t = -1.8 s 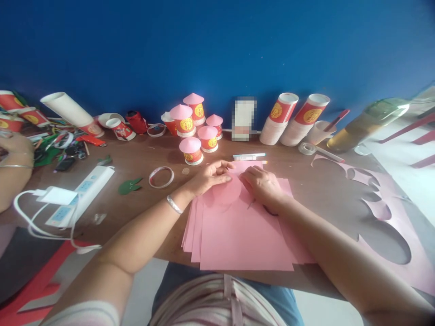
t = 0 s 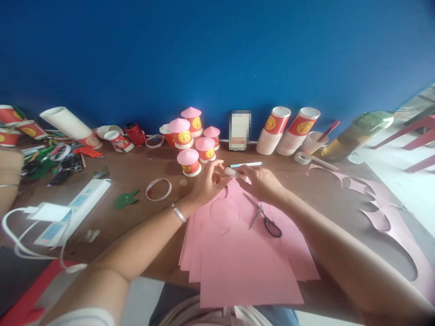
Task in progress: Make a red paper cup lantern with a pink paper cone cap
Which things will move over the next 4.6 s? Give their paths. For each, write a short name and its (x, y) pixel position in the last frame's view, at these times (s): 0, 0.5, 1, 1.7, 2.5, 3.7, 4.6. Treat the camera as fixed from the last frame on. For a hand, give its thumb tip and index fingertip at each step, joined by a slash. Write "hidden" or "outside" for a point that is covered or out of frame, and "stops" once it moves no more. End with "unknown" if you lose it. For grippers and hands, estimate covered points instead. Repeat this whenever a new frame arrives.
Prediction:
white glue stick: (236, 174) (236, 181) (237, 177) (234, 177) (232, 181) (234, 195) (226, 203)
left hand: (230, 179)/(226, 167) (230, 184)/(231, 177) (222, 182)/(222, 175) (230, 182)/(230, 176) (231, 186)/(230, 180) (220, 219)/(222, 220) (219, 221)/(216, 224)
right hand: (239, 177)/(236, 173) (243, 178)/(237, 180) (243, 176)/(244, 176) (241, 178)/(239, 177) (244, 175)/(246, 188) (230, 199)/(233, 198) (226, 206)/(229, 207)

